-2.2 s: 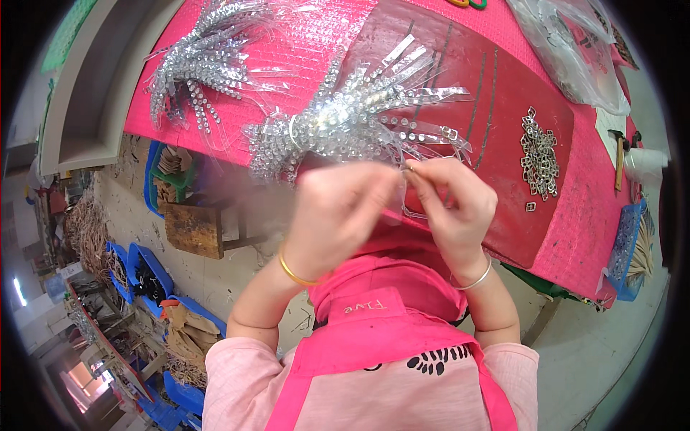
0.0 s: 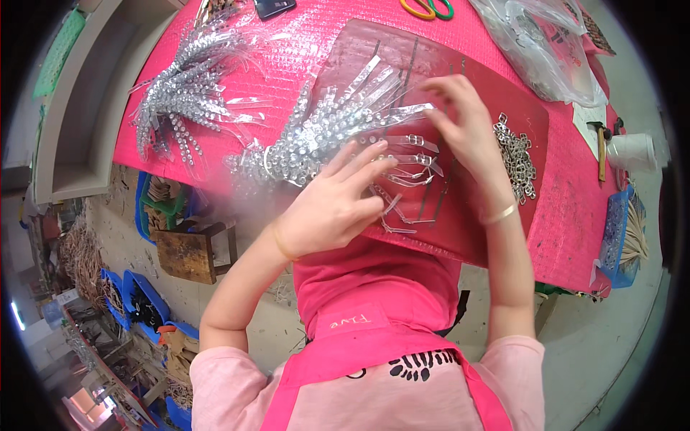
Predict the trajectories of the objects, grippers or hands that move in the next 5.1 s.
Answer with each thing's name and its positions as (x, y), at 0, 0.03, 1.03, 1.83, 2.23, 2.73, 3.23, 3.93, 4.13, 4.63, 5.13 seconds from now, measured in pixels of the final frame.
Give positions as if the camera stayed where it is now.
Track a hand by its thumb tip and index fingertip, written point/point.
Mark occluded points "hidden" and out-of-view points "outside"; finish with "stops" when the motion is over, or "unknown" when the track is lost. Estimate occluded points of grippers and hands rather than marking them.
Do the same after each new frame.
tied bundle of clear rhinestone straps: (307, 145) (309, 142) (315, 144) (308, 145) (304, 145) (330, 171) (299, 145) (312, 147) (310, 147) (309, 148) (304, 152)
small silver buckle: hidden hidden (495, 133) (475, 140) (476, 129) (476, 123) (457, 143) (444, 185) (435, 187) (399, 199) (377, 195)
left hand: (373, 217)/(376, 213) (375, 214)/(376, 208) (427, 159)/(425, 157) (436, 134)/(437, 136) (440, 137)/(442, 141) (446, 113)/(442, 124) (450, 140)/(447, 143) (433, 187)/(432, 185) (421, 188)/(421, 184) (398, 221)/(398, 211) (372, 212)/(381, 199)
right hand: (423, 119)/(428, 112) (420, 115)/(424, 105) (492, 138)/(502, 135) (481, 134)/(477, 128) (485, 128)/(476, 115) (488, 124)/(478, 112) (467, 139)/(456, 132) (453, 180)/(447, 172) (442, 183)/(439, 175) (409, 202)/(409, 193) (389, 207)/(381, 188)

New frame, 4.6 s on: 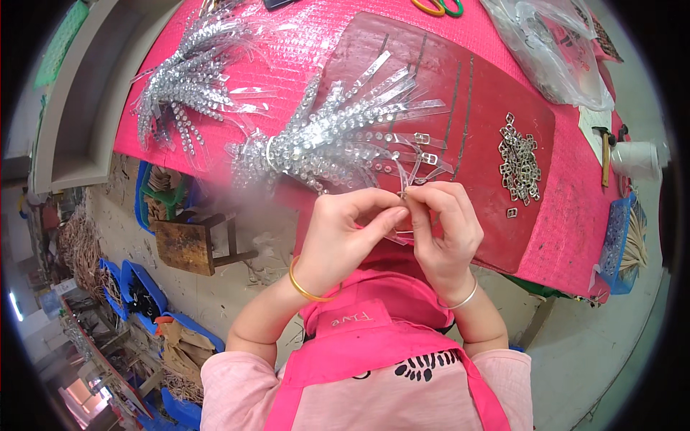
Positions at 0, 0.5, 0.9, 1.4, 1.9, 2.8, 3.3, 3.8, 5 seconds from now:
small silver buckle: (404, 196) (382, 191) (381, 194) (388, 198) (401, 153) (409, 167) hidden hidden hidden
left hand: (403, 218)/(402, 208) (376, 208)/(386, 195) (364, 206)/(376, 203) (367, 205)/(370, 198) (389, 167)/(388, 154) (395, 174)/(397, 162) (381, 227)/(385, 221) (396, 156)/(397, 144) (424, 126)/(426, 117)
right hand: (414, 200)/(415, 190) (393, 203)/(387, 183) (391, 197)/(387, 184) (395, 200)/(396, 186) (429, 154)/(416, 134) (423, 165)/(415, 172) (438, 140)/(434, 137) (437, 117)/(437, 109) (509, 124)/(511, 116)

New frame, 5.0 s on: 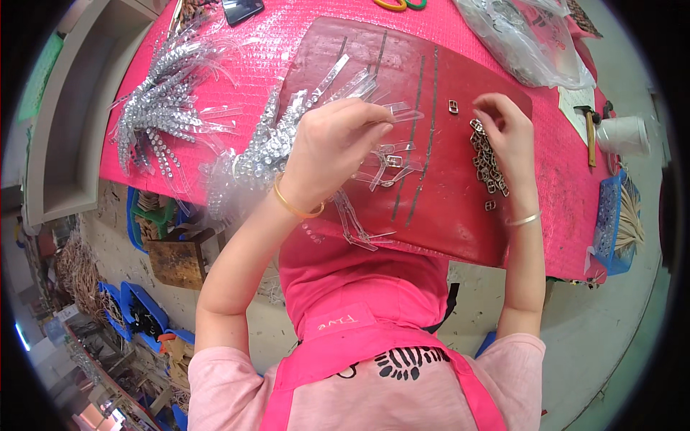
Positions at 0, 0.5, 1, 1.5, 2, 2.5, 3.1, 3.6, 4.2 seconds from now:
small silver buckle: (453, 107) (440, 116) (413, 130) (405, 142) (392, 156) (379, 161) (336, 171) (334, 183) (332, 187)
left hand: (383, 129)/(385, 120) (387, 123)/(391, 120) (399, 131)/(402, 130) (390, 142)/(393, 143) (374, 159)/(376, 159) (347, 172)/(346, 169) (337, 186)/(348, 186) (332, 193)/(345, 192) (333, 199)/(345, 198)
right hand: (480, 115)/(481, 106) (448, 113)/(446, 109) (426, 124)/(415, 120) (417, 135)/(411, 134) (405, 149)/(399, 147) (379, 170)/(381, 164) (351, 188)/(343, 169) (348, 192)/(338, 176) (347, 195)/(339, 181)

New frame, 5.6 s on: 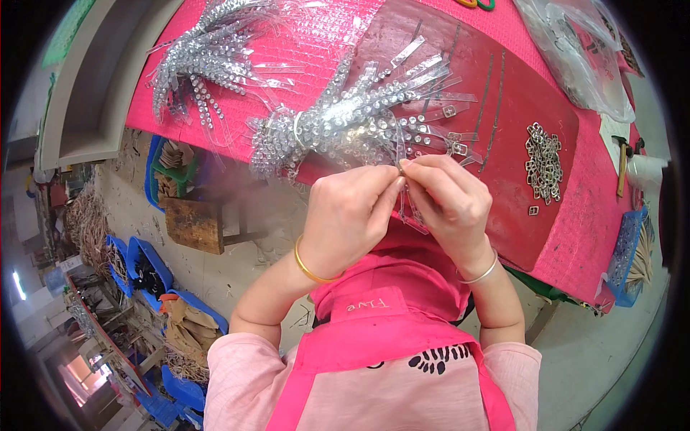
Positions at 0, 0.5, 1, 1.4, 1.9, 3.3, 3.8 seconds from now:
tied bundle of clear rhinestone straps: (336, 121) (338, 105) (340, 113) (339, 118) (341, 114) (346, 118) (345, 112)
small silver buckle: (401, 169) (416, 122) (424, 132) (422, 148) hidden hidden hidden
left hand: (392, 180)/(394, 172) (405, 137)/(406, 130) (408, 145)/(409, 133) (412, 158)/(416, 148) (405, 193)/(396, 183) (426, 146)/(434, 140) (459, 131)/(457, 128)
right hand: (414, 173)/(413, 162) (453, 131)/(440, 111) (436, 133)/(434, 143) (429, 131)/(430, 132) (473, 99)/(476, 94) (470, 165)/(477, 157) (526, 131)/(525, 124)

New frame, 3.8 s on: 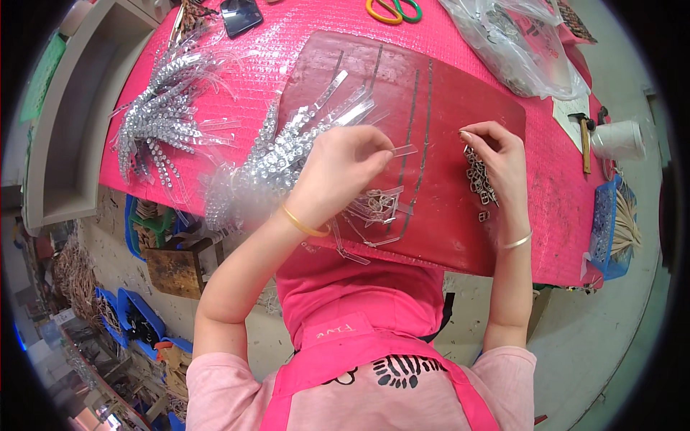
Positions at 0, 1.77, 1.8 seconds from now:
small silver buckle: (463, 134) (349, 173) (346, 174)
left hand: (385, 157)/(385, 154) (337, 197)/(347, 188) (334, 199)/(345, 188)
right hand: (463, 139)/(462, 131) (355, 177)/(359, 164) (353, 178)/(357, 164)

